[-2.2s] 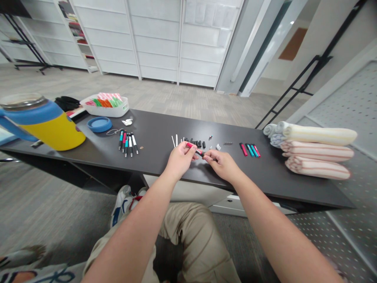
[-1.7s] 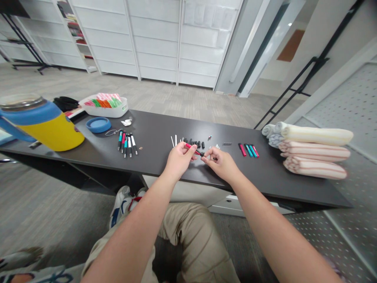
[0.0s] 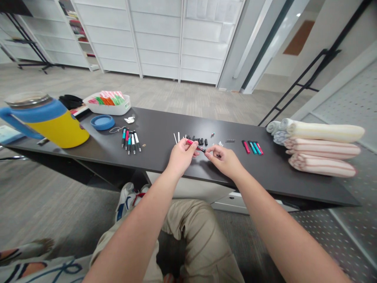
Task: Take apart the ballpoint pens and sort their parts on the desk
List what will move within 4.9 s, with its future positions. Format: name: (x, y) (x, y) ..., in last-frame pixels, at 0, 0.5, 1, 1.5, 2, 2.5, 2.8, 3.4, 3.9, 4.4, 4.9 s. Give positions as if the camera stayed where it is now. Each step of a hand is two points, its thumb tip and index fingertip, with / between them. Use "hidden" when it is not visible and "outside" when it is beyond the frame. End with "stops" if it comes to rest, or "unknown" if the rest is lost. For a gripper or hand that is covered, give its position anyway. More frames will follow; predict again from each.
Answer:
red pen barrel: (195, 145) (196, 146) (195, 145) (192, 144) (195, 146) (195, 145) (196, 145) (197, 146) (195, 145) (171, 143) (169, 143)
black pen grip section: (205, 151) (206, 151) (206, 151) (211, 150) (212, 151) (220, 131) (217, 133) (222, 128) (223, 150) (218, 151) (196, 138)
left hand: (198, 142)/(195, 146) (199, 142)/(196, 146) (198, 141)/(195, 145) (194, 136)/(192, 143) (198, 140)/(197, 146) (197, 139)/(197, 146) (198, 140)/(197, 146) (199, 140)/(197, 147) (198, 139)/(196, 146) (172, 135)/(171, 141) (171, 136)/(171, 141)
right hand: (206, 155)/(207, 155) (206, 155)/(207, 156) (207, 154)/(208, 155) (209, 152)/(210, 154) (207, 152)/(208, 153) (216, 134)/(218, 134) (214, 137)/(218, 138) (214, 130)/(220, 131) (224, 148)/(220, 148) (218, 152)/(215, 152) (194, 138)/(194, 137)

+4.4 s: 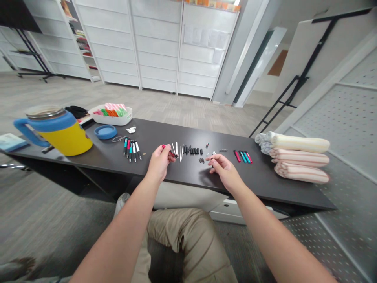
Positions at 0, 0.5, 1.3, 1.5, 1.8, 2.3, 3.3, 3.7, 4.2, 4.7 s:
red pen barrel: (170, 152) (169, 151) (172, 151) (172, 151) (173, 152) (173, 151) (172, 150) (173, 149) (176, 147) (180, 147)
black pen grip section: (212, 160) (193, 148) (190, 139) (189, 140) (189, 142) (188, 144) hidden hidden hidden hidden
left hand: (172, 145)/(171, 150) (171, 145)/(170, 150) (173, 145)/(172, 150) (174, 145)/(173, 149) (175, 146)/(174, 149) (175, 146)/(174, 150) (172, 144)/(170, 146) (172, 144)/(169, 145) (173, 142)/(171, 145) (178, 143)/(179, 147)
right hand: (212, 160)/(210, 160) (191, 148)/(191, 147) (191, 138)/(193, 137) (192, 140)/(193, 139) (192, 142)/(191, 143) (191, 143)/(190, 144) (185, 142)/(182, 142) (180, 149)/(178, 142) (179, 153)/(176, 145) (180, 146)/(178, 147)

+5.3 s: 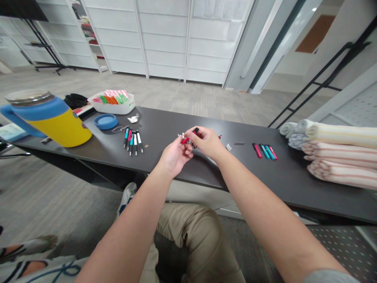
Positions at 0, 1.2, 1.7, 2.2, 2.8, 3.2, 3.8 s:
red pen barrel: (188, 138) (189, 140) (192, 138) (193, 137) (194, 136) (198, 136) (202, 181)
left hand: (184, 133)/(188, 140) (188, 137)/(188, 142) (190, 134)/(188, 141) (189, 134)/(188, 142) (181, 131)/(187, 141) (162, 134)/(183, 142) (127, 159)/(154, 169)
right hand: (187, 134)/(186, 137) (190, 131)/(189, 140) (192, 129)/(190, 138) (193, 128)/(191, 137) (195, 125)/(192, 135) (196, 130)/(195, 136) (195, 183)/(197, 185)

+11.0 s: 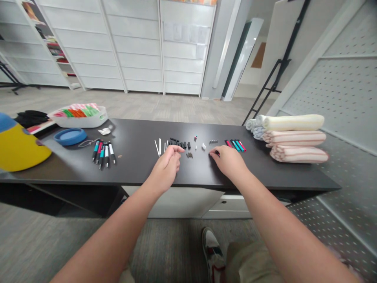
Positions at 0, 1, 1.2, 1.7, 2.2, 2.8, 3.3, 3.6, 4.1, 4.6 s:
red pen barrel: (216, 153) (217, 151) (215, 151) (217, 153) (215, 152) (212, 160) (210, 158) stops
small white pen plunger: (183, 151) (188, 149) (187, 150) (187, 151) (187, 150) (198, 156) (198, 156) (197, 157) stops
left hand: (179, 155)/(183, 153) (186, 147)/(185, 145) (186, 147)/(185, 145) (187, 147)/(184, 144) (186, 147)/(184, 144) (196, 161)/(201, 154) (197, 163)/(203, 154) (198, 159)/(198, 160) (197, 162)/(197, 165) (198, 162)/(197, 164)
right hand: (212, 153)/(209, 154) (213, 154)/(211, 154) (211, 153)/(210, 153) (211, 153)/(216, 155) (210, 152)/(209, 152) (200, 161)/(197, 158) (199, 159)/(200, 160) (201, 157)/(202, 158) (200, 160)/(200, 161) (202, 157)/(202, 157)

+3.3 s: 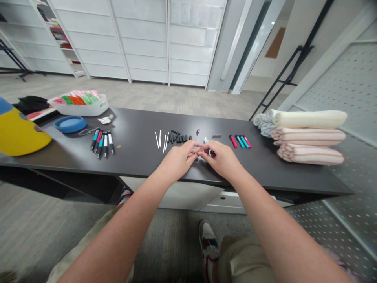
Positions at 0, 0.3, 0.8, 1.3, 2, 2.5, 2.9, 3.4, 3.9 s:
left hand: (197, 157)/(204, 149) (198, 153)/(198, 155) (197, 157)/(197, 160) (198, 157)/(197, 159) (196, 156)/(194, 158) stops

